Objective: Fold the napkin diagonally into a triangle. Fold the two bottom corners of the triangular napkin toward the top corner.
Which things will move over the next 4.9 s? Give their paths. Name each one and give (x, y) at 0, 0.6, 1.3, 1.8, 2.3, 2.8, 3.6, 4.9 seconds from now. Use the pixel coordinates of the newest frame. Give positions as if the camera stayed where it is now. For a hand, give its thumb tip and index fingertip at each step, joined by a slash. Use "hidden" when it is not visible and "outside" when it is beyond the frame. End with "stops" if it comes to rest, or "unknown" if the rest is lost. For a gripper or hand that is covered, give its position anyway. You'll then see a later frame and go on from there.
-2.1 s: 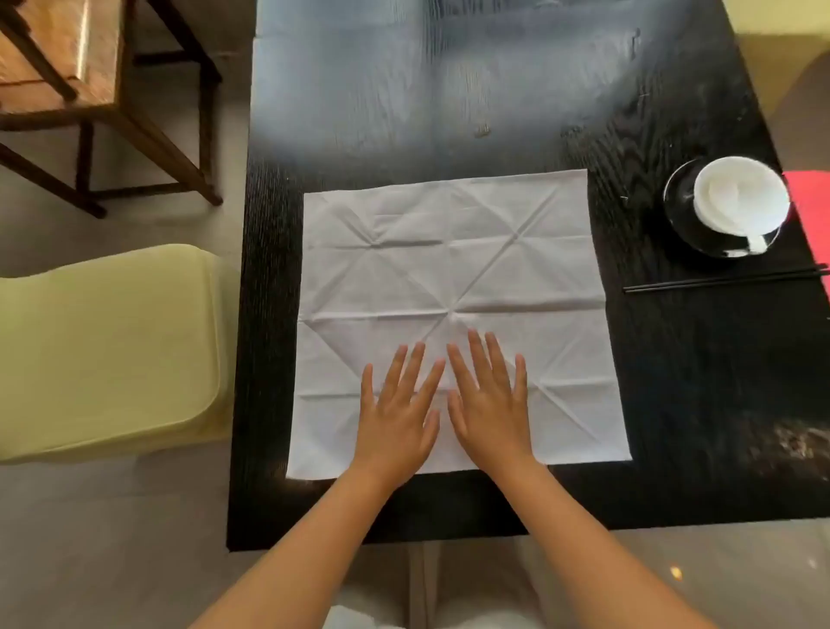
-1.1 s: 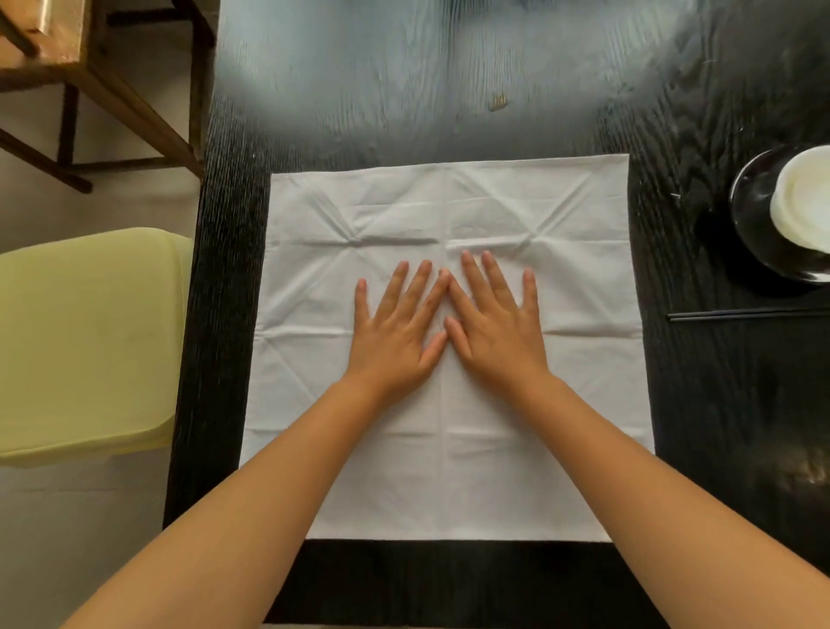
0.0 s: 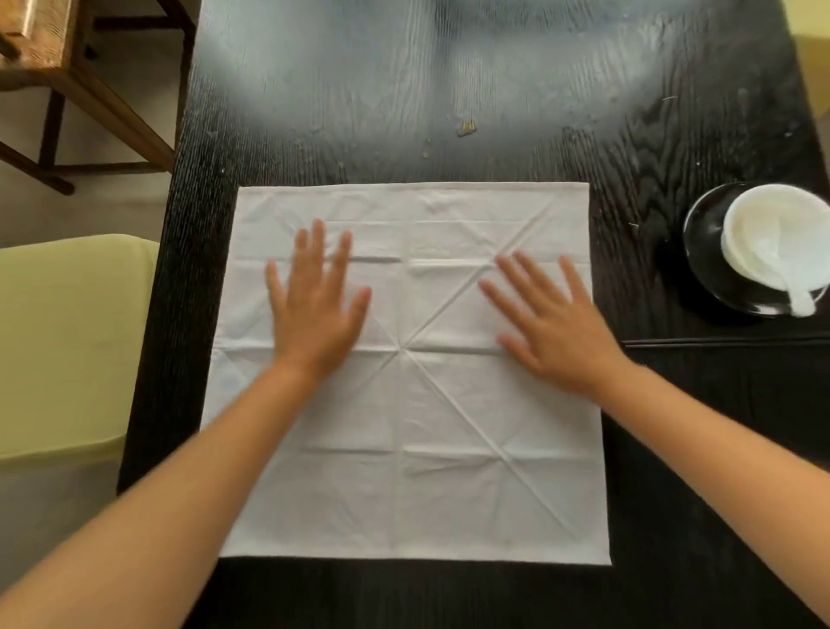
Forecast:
white cloth napkin: (403, 357) (403, 357) (394, 359) (362, 320) (348, 306) (353, 303) (388, 425) (386, 408)
left hand: (367, 287)/(345, 234) (538, 539)/(528, 462) (454, 449)/(461, 453) (260, 279)/(266, 278) (233, 243)/(235, 252) (226, 236)/(228, 232) (404, 335)/(408, 290) (410, 327)/(387, 271)
right hand: (499, 330)/(487, 276) (584, 577)/(551, 504) (551, 399)/(537, 379) (358, 213)/(358, 207) (330, 184)/(330, 185) (366, 187)/(367, 191) (419, 367)/(426, 322) (451, 456)/(465, 393)

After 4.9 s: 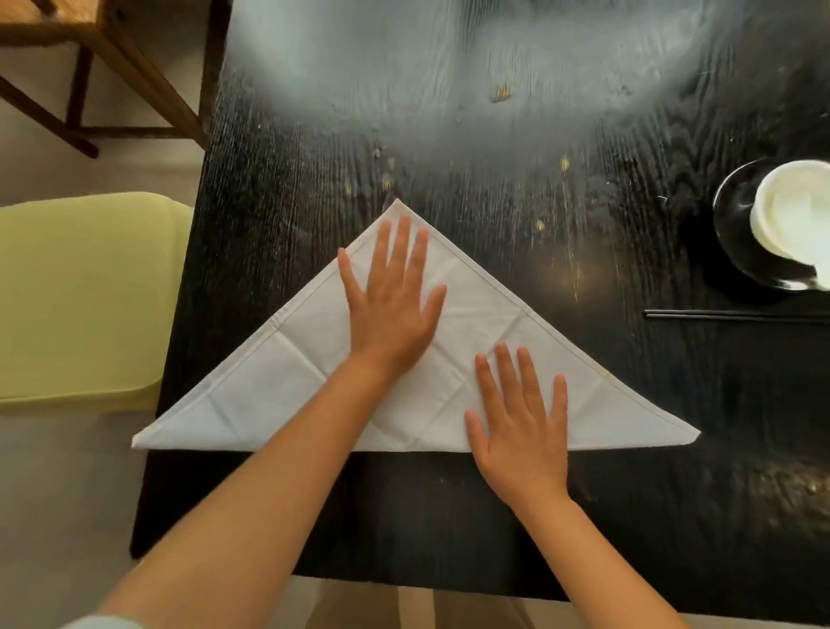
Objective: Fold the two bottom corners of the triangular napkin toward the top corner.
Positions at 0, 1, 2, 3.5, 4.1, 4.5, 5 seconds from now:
white cloth napkin: (412, 363) (412, 363) (400, 365) (382, 361) stops
left hand: (439, 284)/(419, 229) (237, 426)/(210, 376) (490, 437)/(467, 372) (431, 440)/(421, 394) (450, 494)/(438, 429) (438, 499)/(422, 437) (173, 474)/(176, 463)
right hand: (470, 410)/(486, 353) (366, 407)/(380, 352) (647, 449)/(620, 415) (435, 278)/(425, 225) (419, 296)/(404, 246) (412, 293)/(401, 239) (376, 364)/(363, 314)

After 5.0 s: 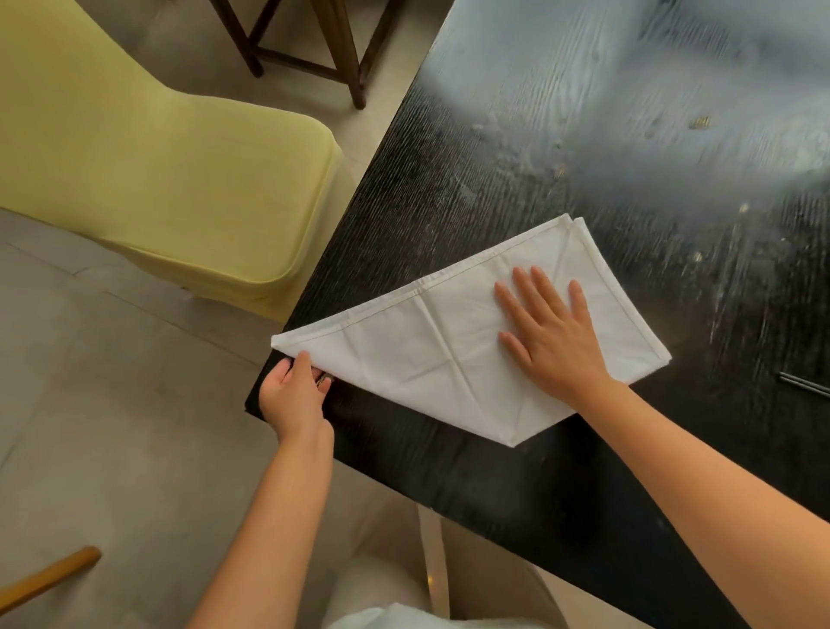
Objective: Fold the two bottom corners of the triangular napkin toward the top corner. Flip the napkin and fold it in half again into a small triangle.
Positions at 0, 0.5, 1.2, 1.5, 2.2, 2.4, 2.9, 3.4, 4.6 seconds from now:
white cloth napkin: (499, 331) (498, 331) (534, 321) (534, 321) (538, 320) (538, 320) (538, 320) (538, 320) (530, 352)
left hand: (306, 355)/(310, 347) (322, 321)/(322, 312) (447, 278)/(460, 260) (481, 299)/(483, 256) (524, 409)/(536, 347) (509, 487)/(514, 410) (511, 290)/(490, 248) (453, 313)/(427, 267) (491, 274)/(498, 273)
right hand: (501, 328)/(501, 281) (450, 312)/(454, 266) (541, 254)/(529, 270) (560, 248)/(561, 237) (534, 254)/(530, 214) (534, 253)/(530, 212) (536, 253)/(533, 212) (536, 253)/(535, 210) (593, 309)/(598, 304)

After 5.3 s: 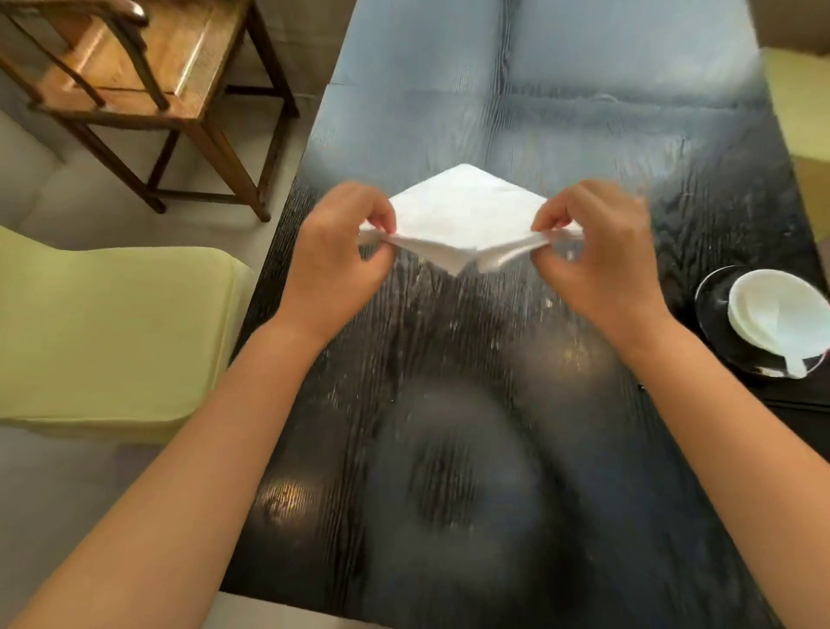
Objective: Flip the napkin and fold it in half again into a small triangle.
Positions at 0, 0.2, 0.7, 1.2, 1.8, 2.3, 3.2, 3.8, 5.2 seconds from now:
white cloth napkin: (467, 218) (455, 344) (457, 345) (457, 410) (458, 421) (458, 424) (459, 393) (458, 392) (465, 398)
left hand: (383, 233)/(385, 225) (378, 399)/(398, 376) (457, 406)/(458, 350) (463, 486)/(457, 423) (445, 524)/(436, 466) (396, 467)/(405, 464) (404, 373)/(405, 372) (450, 387)/(449, 342) (483, 421)/(470, 368)
right hand: (542, 237)/(539, 230) (520, 412)/(511, 383) (473, 401)/(470, 352) (480, 476)/(477, 420) (483, 487)/(490, 472) (515, 476)/(511, 471) (509, 385)/(512, 383) (476, 390)/(468, 348) (546, 439)/(569, 412)

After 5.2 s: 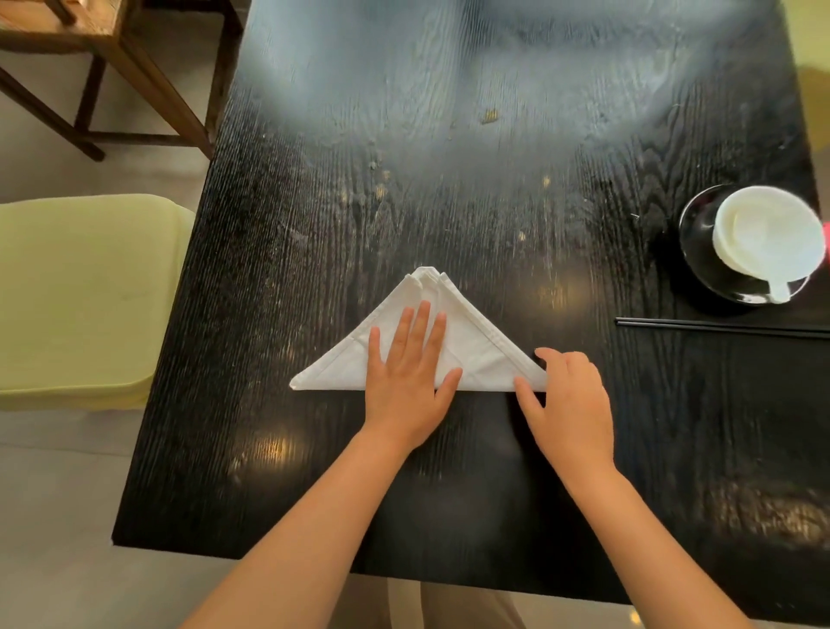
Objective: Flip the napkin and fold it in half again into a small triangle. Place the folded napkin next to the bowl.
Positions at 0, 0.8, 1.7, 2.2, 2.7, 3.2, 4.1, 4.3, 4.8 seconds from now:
white cloth napkin: (431, 344) (394, 339) (380, 355) (381, 349) (388, 347) (395, 363) (429, 378) (425, 374) (429, 381)
left hand: (451, 367)/(437, 312) (381, 368)/(397, 358) (296, 349)/(312, 340) (300, 322)/(312, 318) (379, 342)/(367, 301) (385, 360)/(353, 320) (454, 365)/(441, 298) (405, 352)/(377, 318) (403, 375)/(407, 377)
right hand: (518, 381)/(542, 352) (385, 398)/(373, 378) (427, 305)/(416, 307) (443, 315)/(438, 310) (395, 335)/(398, 294) (406, 369)/(428, 326) (406, 474)/(439, 425) (411, 486)/(439, 429) (451, 405)/(463, 344)

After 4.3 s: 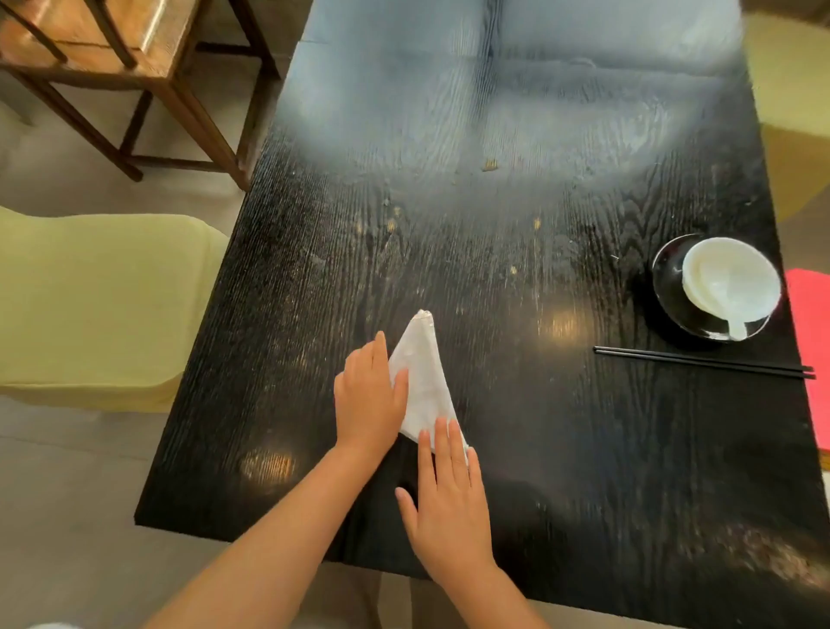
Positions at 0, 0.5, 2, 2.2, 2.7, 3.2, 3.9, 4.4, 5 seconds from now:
white cloth napkin: (420, 386) (422, 390) (537, 392) (575, 399) (720, 352) (811, 203) (710, 196) (709, 197) (750, 182)
left hand: (403, 366)/(380, 334) (399, 384)/(403, 386) (449, 402)/(461, 393) (485, 399)/(499, 386) (621, 354)/(635, 339) (722, 215)/(724, 199) (651, 197)/(655, 188) (668, 230)/(680, 205) (735, 175)/(733, 145)
right hand: (401, 487)/(430, 438) (440, 413)/(453, 360) (621, 443)/(613, 430) (659, 458)/(648, 439) (814, 398)/(808, 382) outside (764, 220)/(759, 203) (769, 221)/(731, 210) (786, 198)/(766, 185)

